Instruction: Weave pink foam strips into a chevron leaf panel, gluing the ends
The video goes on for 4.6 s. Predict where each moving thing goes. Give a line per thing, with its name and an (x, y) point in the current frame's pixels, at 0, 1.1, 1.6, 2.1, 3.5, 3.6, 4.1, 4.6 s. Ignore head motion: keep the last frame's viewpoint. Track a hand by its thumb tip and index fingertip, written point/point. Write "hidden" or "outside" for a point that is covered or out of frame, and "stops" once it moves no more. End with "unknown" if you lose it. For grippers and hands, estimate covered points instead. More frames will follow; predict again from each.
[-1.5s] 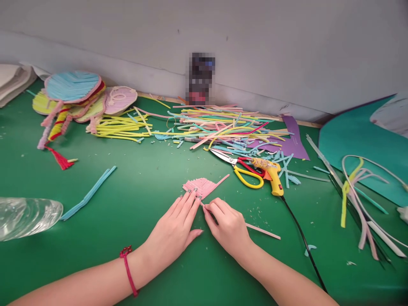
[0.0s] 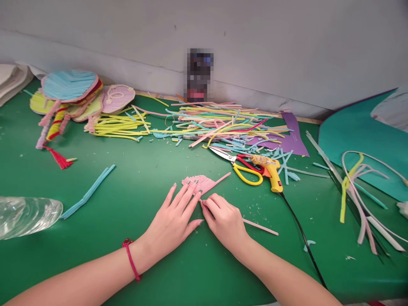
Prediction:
left hand: (202, 217)/(201, 193) (188, 206)/(191, 196) (192, 214)/(194, 193) (193, 213)/(194, 192) (196, 215)/(198, 199) (197, 217)/(198, 200) (197, 218)/(197, 198) (200, 218)/(196, 191)

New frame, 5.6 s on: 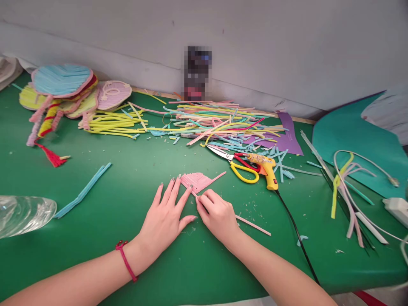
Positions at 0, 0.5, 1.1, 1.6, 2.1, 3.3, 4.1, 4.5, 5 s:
left hand: (195, 214)/(191, 188) (194, 214)/(192, 188) (192, 210)/(190, 186) (192, 208)/(191, 186) (183, 197)/(183, 181) (184, 201)/(187, 189) (192, 212)/(191, 187) stops
right hand: (201, 199)/(200, 207) (200, 198)/(201, 207) (200, 197)/(199, 202) (200, 196)/(198, 199) (202, 196)/(198, 197) (203, 198)/(202, 206) stops

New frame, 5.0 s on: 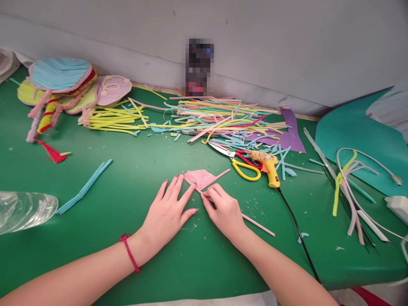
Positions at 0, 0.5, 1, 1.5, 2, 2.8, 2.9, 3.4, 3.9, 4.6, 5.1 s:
long pink strip: (242, 215) (242, 215) (242, 215) (244, 217) (243, 216) (228, 165) (231, 167) (224, 172) (221, 175) (220, 176) (217, 179)
yellow hot glue gun: (268, 163) (268, 163) (268, 163) (268, 163) (268, 163) (268, 163) (268, 163) (268, 163) (268, 163) (282, 163) (296, 170)
right hand: (206, 195)/(205, 202) (206, 195)/(204, 202) (205, 195)/(204, 201) (206, 195)/(202, 195) (206, 194)/(200, 192) (202, 189)/(198, 191) (209, 186)/(202, 187) (219, 184)/(211, 183) (268, 166)/(271, 168) (278, 167)/(281, 164) (241, 167)/(241, 159)

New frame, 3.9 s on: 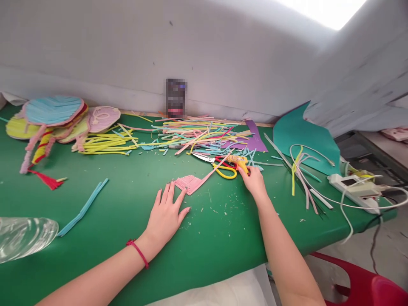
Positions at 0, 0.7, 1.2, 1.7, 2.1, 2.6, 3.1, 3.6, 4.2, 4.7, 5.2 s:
pink chevron leaf panel: (189, 184) (190, 183) (189, 183) (189, 184) (189, 184) (189, 184) (189, 184) (189, 184) (189, 184) (188, 184) (193, 165)
red and yellow scissors: (217, 164) (217, 164) (215, 162) (224, 156) (264, 143) (225, 166) (222, 166) (194, 156) (211, 147) stops
yellow hot glue gun: (240, 163) (248, 162) (253, 164) (253, 164) (253, 164) (253, 164) (253, 164) (253, 164) (253, 164) (262, 153) (255, 145)
left hand: (186, 206)/(186, 188) (187, 206)/(185, 189) (187, 207)/(185, 189) (187, 207)/(185, 189) (186, 206)/(185, 189) (183, 204)/(184, 187) (169, 185)/(169, 184) (167, 183)/(169, 183) (182, 178)/(181, 171) (182, 182)/(184, 178) (195, 171)/(193, 165)
right hand: (241, 166)/(244, 168) (248, 166)/(250, 163) (221, 170)/(221, 164) (227, 165)/(228, 158) (251, 145)/(259, 145) (215, 171)/(224, 170) (223, 172)/(220, 164) (200, 160)/(194, 154) (262, 164)/(262, 167) (255, 159)/(256, 166) (239, 159)/(248, 158)

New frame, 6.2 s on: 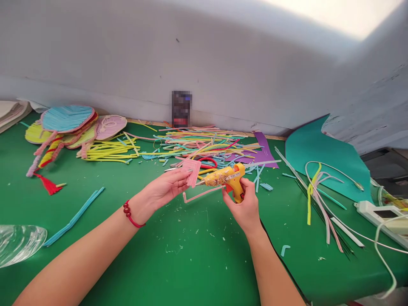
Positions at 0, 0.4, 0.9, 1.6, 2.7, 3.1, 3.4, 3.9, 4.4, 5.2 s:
pink chevron leaf panel: (191, 172) (191, 172) (191, 172) (191, 172) (195, 176) (196, 177) (196, 178) (199, 180) (201, 181) (206, 188)
yellow hot glue gun: (229, 176) (230, 177) (232, 176) (231, 177) (237, 174) (240, 173) (244, 172) stops
left hand: (191, 172)/(194, 170) (192, 172)/(194, 168) (191, 173)/(194, 172) (192, 173)/(194, 171) (196, 176)/(198, 177) (198, 177)/(198, 177) (200, 179)/(200, 178) (203, 182)/(205, 179) (204, 184)/(207, 180) (210, 190)/(212, 186)
right hand: (223, 191)/(235, 181) (224, 191)/(235, 182) (226, 190)/(237, 183) (226, 191)/(236, 183) (231, 188)/(242, 182) (233, 187)/(245, 180) (235, 186)/(248, 180) stops

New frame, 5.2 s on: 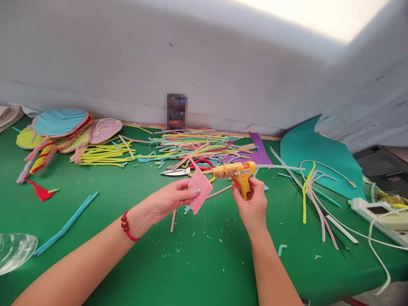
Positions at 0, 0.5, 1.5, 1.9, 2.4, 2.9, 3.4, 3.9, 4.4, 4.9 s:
pink chevron leaf panel: (200, 190) (202, 192) (204, 198) (190, 185) (163, 195) (164, 197) (181, 204) (184, 208) stops
long pink strip: (209, 196) (209, 196) (209, 196) (209, 196) (196, 208) (221, 247) (226, 201) (221, 220) (212, 189) (223, 209)
yellow hot glue gun: (239, 173) (239, 173) (253, 171) (253, 180) (257, 184) stops
left hand: (205, 192)/(207, 188) (204, 194)/(207, 192) (207, 202)/(202, 204) (191, 186)/(189, 191) (167, 196)/(164, 197) (167, 197)/(163, 199) (182, 201)/(172, 206) (180, 180)/(185, 185) (171, 189)/(166, 189) (181, 201)/(181, 199)
right hand: (232, 187)/(243, 180) (232, 186)/(243, 180) (245, 180)/(256, 177) (248, 184)/(258, 184) (205, 196)/(202, 196) (222, 230)/(223, 232) (228, 201)/(225, 196) (220, 203)/(216, 202) (227, 186)/(223, 183) (216, 190)/(211, 194)

